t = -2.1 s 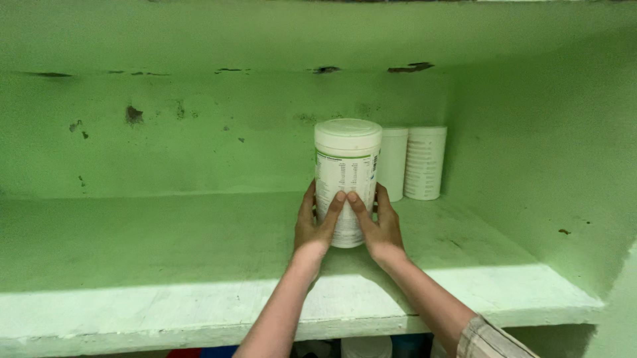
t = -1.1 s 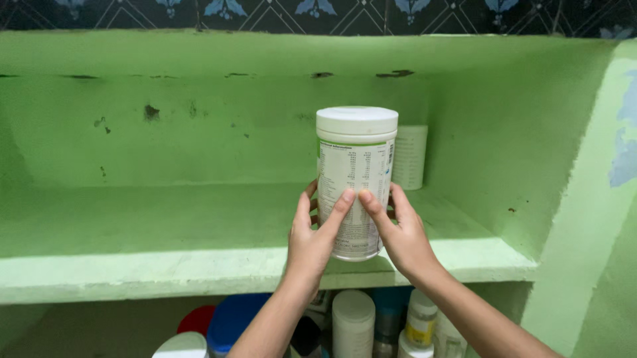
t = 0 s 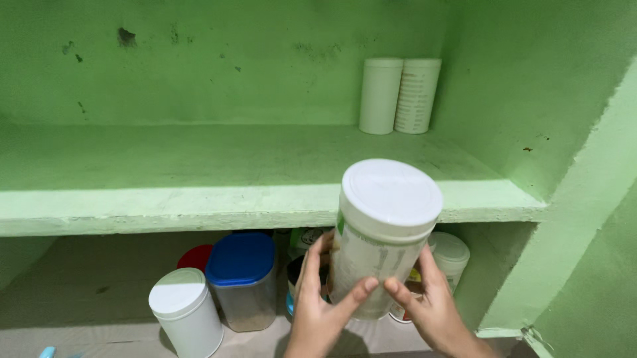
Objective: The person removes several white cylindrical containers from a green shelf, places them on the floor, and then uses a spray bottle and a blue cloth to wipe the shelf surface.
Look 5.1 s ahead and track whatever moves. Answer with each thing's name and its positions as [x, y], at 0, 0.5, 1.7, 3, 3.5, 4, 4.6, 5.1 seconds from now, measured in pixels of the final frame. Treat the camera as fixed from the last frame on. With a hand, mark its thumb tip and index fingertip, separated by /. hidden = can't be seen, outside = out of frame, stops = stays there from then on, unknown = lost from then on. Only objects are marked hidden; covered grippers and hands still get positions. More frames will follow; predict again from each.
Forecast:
white canister with printed green-trimmed label: [381, 242] [373, 294] [363, 300] [355, 295] [355, 285] stops
left hand: [374, 282]/[331, 233] [369, 326]/[336, 284] [360, 326]/[337, 293] [357, 318]/[326, 288] [350, 280]/[327, 257] [373, 242]/[367, 224] [353, 118]/[349, 130] [340, 87]/[337, 113]
right hand: [390, 281]/[406, 231] [383, 326]/[400, 281] [365, 337]/[382, 296] [370, 327]/[387, 285] [376, 281]/[384, 254] [397, 238]/[386, 220] [466, 108]/[440, 115] [442, 77]/[425, 89]

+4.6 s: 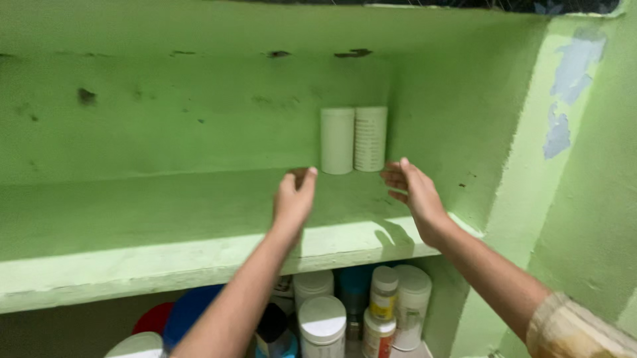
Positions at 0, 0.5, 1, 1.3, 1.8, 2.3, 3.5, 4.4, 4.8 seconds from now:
left hand: [312, 172]/[310, 181] [300, 142]/[299, 164] [325, 146]/[313, 152] [329, 151]/[317, 157] [334, 147]/[321, 154] [336, 145]/[322, 156] [342, 149]/[318, 157] [340, 145]/[313, 150] [340, 148]/[309, 144]
right hand: [406, 161]/[387, 165] [385, 134]/[373, 142] [376, 138]/[371, 145] [372, 137]/[369, 143] [363, 138]/[365, 143] [362, 138]/[363, 142] [337, 158]/[356, 142] [329, 152]/[351, 140] [317, 160]/[346, 133]

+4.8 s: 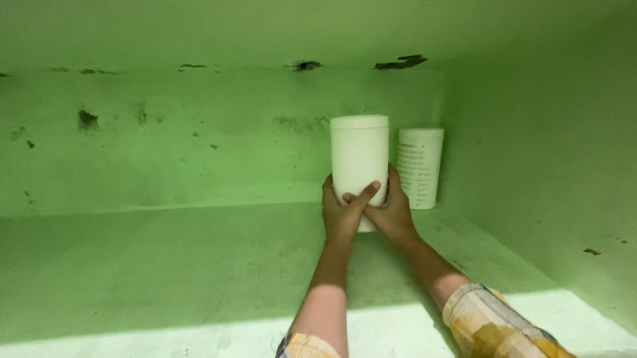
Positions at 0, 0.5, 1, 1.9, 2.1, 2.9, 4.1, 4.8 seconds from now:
plain white canister: [359, 171] [355, 186] [358, 194] [375, 234] [355, 266] outside outside outside
left hand: [377, 182]/[334, 174] [375, 204]/[327, 185] [381, 227]/[322, 193] [403, 300]/[316, 222] outside/[292, 254] outside outside outside
right hand: [345, 198]/[384, 160] [338, 219]/[380, 169] [337, 240]/[393, 181] [338, 308]/[413, 209] [319, 357]/[394, 237] outside outside outside

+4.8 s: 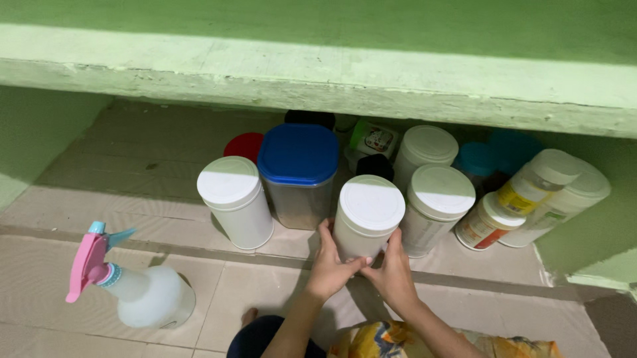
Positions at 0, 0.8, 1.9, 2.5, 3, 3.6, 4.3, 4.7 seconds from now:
plain white canister: [366, 221] [351, 210] [363, 205] [363, 205] [363, 205] [363, 205] [363, 205] hidden
left hand: [369, 258]/[333, 217] [357, 248]/[323, 212] [353, 242]/[310, 202] [363, 171]/[347, 143] [428, 62]/[422, 34] outside outside outside
right hand: [354, 260]/[384, 223] [343, 251]/[376, 212] [352, 242]/[388, 200] [415, 185]/[415, 156] [532, 84]/[518, 52] outside outside outside

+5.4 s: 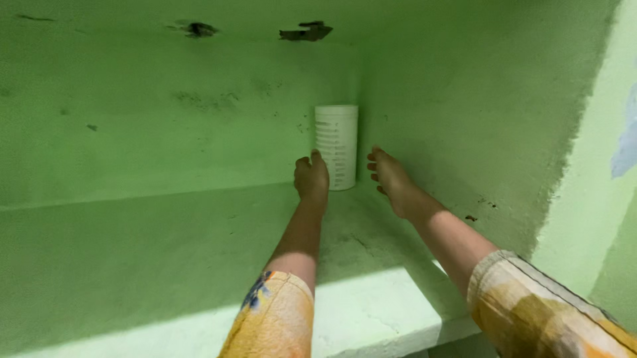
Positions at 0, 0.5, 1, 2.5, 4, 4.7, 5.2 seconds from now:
white canister with striped label residue: [336, 146] [336, 146] [336, 146] [336, 146] [318, 145] [321, 140] [315, 139]
left hand: [314, 152]/[305, 160] [314, 153]/[306, 163] [301, 133]/[299, 151] [304, 134]/[323, 141] [289, 137]/[292, 140] [308, 151]/[299, 152] [323, 153]/[302, 144]
right hand: [378, 148]/[370, 158] [370, 146]/[367, 154] [374, 143]/[374, 153] [356, 139]/[355, 150] [327, 143]/[335, 149] [317, 173]/[351, 142] [305, 176]/[342, 138]

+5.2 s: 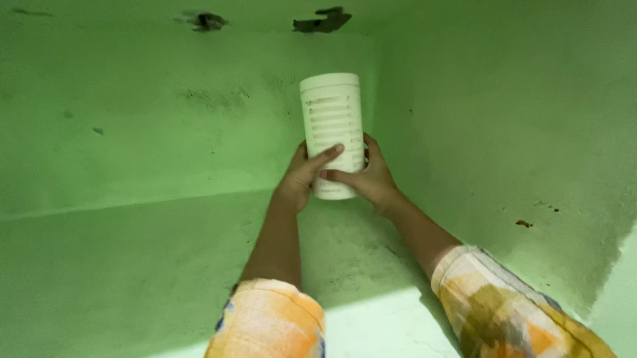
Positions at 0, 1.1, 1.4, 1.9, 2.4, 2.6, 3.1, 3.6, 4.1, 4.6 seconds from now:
white canister with striped label residue: [333, 135] [331, 147] [317, 158] [268, 161] [167, 238] [110, 294] outside outside outside outside
left hand: [343, 151]/[319, 140] [361, 178]/[299, 145] [351, 200]/[280, 155] [300, 252]/[215, 152] unknown
right hand: [324, 176]/[362, 133] [320, 207]/[365, 136] [311, 228]/[358, 144] [254, 278]/[337, 150] outside/[295, 193] outside/[259, 236] outside outside outside outside

